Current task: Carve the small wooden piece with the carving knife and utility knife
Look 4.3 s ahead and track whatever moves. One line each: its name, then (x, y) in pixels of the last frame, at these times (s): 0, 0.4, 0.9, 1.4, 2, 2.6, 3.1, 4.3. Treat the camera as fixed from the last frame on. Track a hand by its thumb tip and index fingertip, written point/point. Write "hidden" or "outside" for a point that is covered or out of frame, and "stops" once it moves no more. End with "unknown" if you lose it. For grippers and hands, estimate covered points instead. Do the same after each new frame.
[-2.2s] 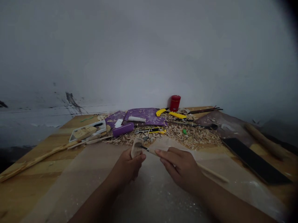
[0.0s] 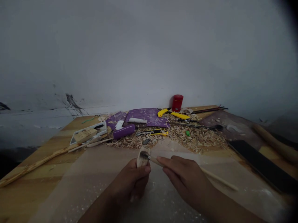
small carved wooden spoon blank: (142, 160) (147, 162) (143, 159) (145, 159) (155, 172) (129, 151) (133, 150) (138, 151)
wooden-handled carving knife: (159, 163) (163, 166) (161, 164) (163, 164) (162, 157) (161, 154) (152, 173) (154, 176)
left hand: (151, 166)/(145, 171) (154, 170)/(149, 175) (150, 165)/(145, 170) (153, 165)/(147, 168) (159, 186)/(161, 174) (134, 150)/(141, 155) (134, 151)/(138, 161) (138, 154)/(143, 166)
right hand: (167, 170)/(156, 160) (174, 176)/(161, 163) (169, 171)/(157, 159) (168, 170)/(157, 166) (160, 167)/(160, 165) (165, 158)/(159, 155) (162, 180)/(152, 172) (162, 179)/(153, 179)

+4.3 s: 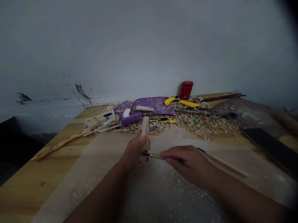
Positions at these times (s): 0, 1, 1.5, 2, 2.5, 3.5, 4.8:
small carved wooden spoon blank: (145, 134) (146, 137) (146, 139) (145, 137) (137, 135) (151, 141) (145, 135)
wooden-handled carving knife: (161, 157) (155, 160) (162, 162) (159, 162) (155, 161) (163, 164) (162, 159)
right hand: (168, 160)/(159, 160) (163, 168)/(153, 160) (170, 163)/(162, 163) (167, 166)/(159, 166) (164, 168)/(155, 162) (171, 168)/(163, 168) (170, 163)/(162, 162)

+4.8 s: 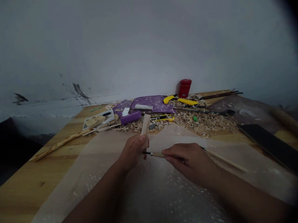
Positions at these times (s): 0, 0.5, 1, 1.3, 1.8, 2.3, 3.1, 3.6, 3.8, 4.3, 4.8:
small carved wooden spoon blank: (145, 132) (147, 132) (141, 135) (139, 134) (146, 131) (146, 134) (144, 139) (139, 124) (143, 127) (160, 149) (150, 138)
wooden-handled carving knife: (162, 155) (161, 157) (158, 156) (163, 150) (161, 154) (160, 156) (158, 155) (171, 141) (174, 132) (167, 141) (161, 150)
left hand: (144, 135)/(148, 148) (146, 135)/(148, 147) (139, 131)/(146, 143) (137, 129)/(145, 141) (146, 133)/(150, 146) (145, 134)/(148, 149) (142, 131)/(150, 150) (143, 132)/(138, 135) (145, 134)/(142, 134) (159, 152)/(159, 143) (152, 136)/(156, 136)
right hand: (170, 159)/(162, 158) (169, 162)/(166, 166) (165, 162)/(161, 161) (170, 156)/(165, 154) (169, 158)/(164, 157) (168, 160)/(164, 161) (166, 160)/(160, 158) (174, 144)/(169, 141) (176, 137)/(172, 129) (165, 145)/(162, 145) (165, 154)/(161, 153)

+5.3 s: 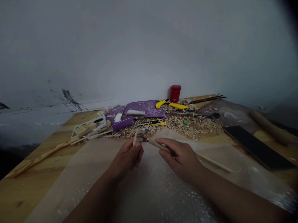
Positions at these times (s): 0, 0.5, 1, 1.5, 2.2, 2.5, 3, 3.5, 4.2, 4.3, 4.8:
small carved wooden spoon blank: (138, 139) (135, 144) (138, 148) (139, 148) (137, 147) (137, 147) (138, 144) (135, 144) (141, 150) (140, 149) (138, 146)
wooden-handled carving knife: (159, 146) (158, 146) (160, 150) (159, 152) (155, 151) (156, 151) (153, 151) (156, 150) (159, 153) (157, 152) (155, 150)
left hand: (140, 143)/(142, 150) (143, 149)/(139, 152) (147, 153)/(138, 158) (146, 153)/(141, 156) (145, 151)/(140, 155) (144, 151)/(140, 154) (145, 148)/(141, 152) (145, 149)/(137, 155) (150, 154)/(146, 158) (149, 153)/(144, 157) (148, 149)/(143, 157)
right hand: (162, 151)/(156, 141) (166, 153)/(155, 144) (169, 154)/(157, 149) (166, 157)/(156, 152) (164, 158)/(154, 149) (163, 158)/(153, 150) (159, 160)/(151, 152) (162, 153)/(153, 147) (167, 159)/(156, 152) (165, 159)/(155, 150) (162, 157)/(152, 148)

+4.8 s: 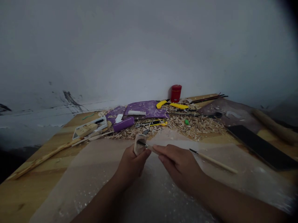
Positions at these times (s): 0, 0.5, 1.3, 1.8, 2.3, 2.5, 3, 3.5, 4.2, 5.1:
small carved wooden spoon blank: (139, 146) (142, 150) (139, 146) (135, 136) (136, 140) (138, 140) (138, 141) (140, 144) (140, 142) (142, 146)
wooden-handled carving knife: (156, 151) (163, 151) (154, 151) (167, 146) (165, 145) (160, 146) (163, 145) (164, 147) (157, 150) (164, 149)
left hand: (149, 149)/(144, 158) (151, 155)/(145, 158) (151, 150)/(145, 156) (132, 143)/(132, 135) (140, 144)/(141, 144) (142, 145)/(142, 147) (141, 145)/(141, 146) (144, 148)/(141, 151) (144, 147)/(141, 149) (146, 151)/(145, 152)
right hand: (163, 158)/(153, 148) (172, 155)/(160, 151) (164, 161)/(154, 150) (170, 147)/(163, 145) (170, 150)/(162, 141) (169, 152)/(161, 146) (170, 150)/(162, 144) (171, 152)/(164, 150) (166, 160)/(159, 153) (173, 154)/(166, 154)

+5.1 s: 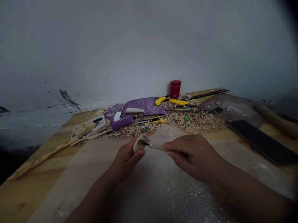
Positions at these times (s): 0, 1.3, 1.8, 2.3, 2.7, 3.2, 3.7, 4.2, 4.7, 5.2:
wooden-handled carving knife: (162, 147) (158, 144) (162, 147) (158, 147) (153, 149) (159, 146) (158, 149) (156, 150) (152, 148) (157, 146)
right hand: (171, 153)/(163, 153) (165, 149)/(159, 146) (170, 151)/(165, 152) (165, 153)/(160, 152) (162, 159)/(155, 150) (167, 149)/(160, 146) (168, 156)/(161, 156) (165, 160)/(157, 153) (160, 156)/(154, 149) (164, 152)/(155, 145)

